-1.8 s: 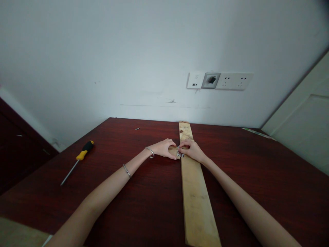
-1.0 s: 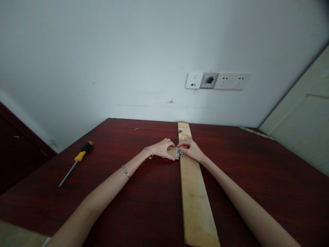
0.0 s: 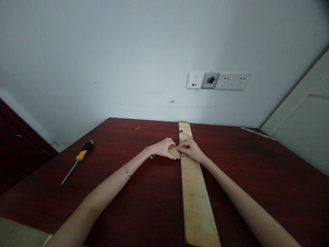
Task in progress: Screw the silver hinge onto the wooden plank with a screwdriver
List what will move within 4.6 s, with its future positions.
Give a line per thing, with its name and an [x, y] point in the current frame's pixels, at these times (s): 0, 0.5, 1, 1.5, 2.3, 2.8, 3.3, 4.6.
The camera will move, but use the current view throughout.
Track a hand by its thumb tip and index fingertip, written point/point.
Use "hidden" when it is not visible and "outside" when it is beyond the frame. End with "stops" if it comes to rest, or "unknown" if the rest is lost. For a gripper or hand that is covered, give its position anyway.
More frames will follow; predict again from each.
small silver screw: [137, 128] [137, 128] [137, 128] [137, 128] [137, 128] [137, 129] [138, 129] [178, 135]
left hand: [175, 161]/[176, 149] [175, 161]/[175, 148] [175, 162]/[176, 149] [175, 159]/[176, 147] [136, 131]/[135, 131] [136, 129]/[135, 131] [136, 129]/[137, 131] [177, 137]/[177, 138]
right hand: [178, 148]/[178, 149] [178, 149]/[177, 147] [183, 141]/[181, 143] [184, 142]/[181, 144] [185, 142]/[183, 144] [185, 142]/[183, 144] [186, 142]/[183, 145] [179, 136]/[178, 136]

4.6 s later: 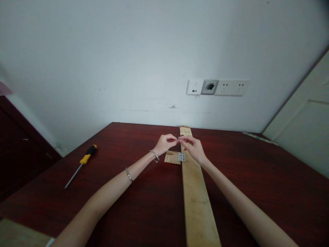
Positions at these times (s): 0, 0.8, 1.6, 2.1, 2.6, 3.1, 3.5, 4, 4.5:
small silver screw: [178, 140] [184, 146] [180, 154] [180, 155] [180, 155] stops
left hand: [178, 142]/[178, 142] [178, 165]/[179, 150] [178, 168]/[178, 153] stops
right hand: [180, 141]/[179, 140] [183, 147]/[183, 148] [181, 154]/[180, 155] [180, 156]/[179, 157] [180, 157]/[180, 158] [180, 158]/[180, 159] [180, 158]/[179, 158] [182, 157]/[180, 156] [189, 150]/[186, 150]

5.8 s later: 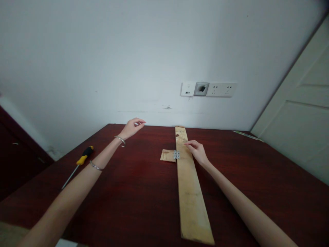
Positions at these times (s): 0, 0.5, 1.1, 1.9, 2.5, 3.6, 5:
yellow and black screwdriver: [81, 161] [81, 161] [79, 163] [123, 146] [170, 129] [186, 124] [178, 132]
left hand: [144, 124]/[145, 124] [92, 142]/[89, 142] [90, 156]/[81, 158] unknown
right hand: [187, 145]/[185, 145] [186, 140]/[185, 137] [169, 141]/[167, 139] [175, 130]/[173, 129] [177, 117]/[175, 116] [187, 117]/[192, 108] [180, 126]/[182, 114]

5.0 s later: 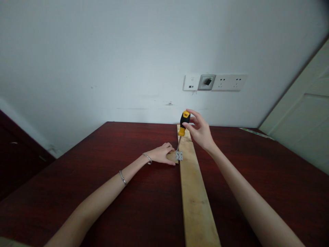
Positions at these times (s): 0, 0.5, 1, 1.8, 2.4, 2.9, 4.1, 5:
right hand: [184, 124]/[186, 111] [183, 124]/[185, 111] [183, 124]/[186, 111] [186, 123]/[189, 108] [187, 122]/[191, 107] [185, 123]/[188, 108] [181, 126]/[182, 111] [178, 128]/[182, 113]

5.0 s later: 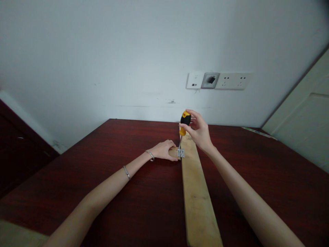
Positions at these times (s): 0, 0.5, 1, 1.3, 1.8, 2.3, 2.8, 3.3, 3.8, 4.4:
right hand: [181, 126]/[185, 111] [184, 123]/[186, 109] [182, 124]/[185, 112] [188, 121]/[186, 111] [185, 123]/[186, 113] [184, 123]/[185, 114] stops

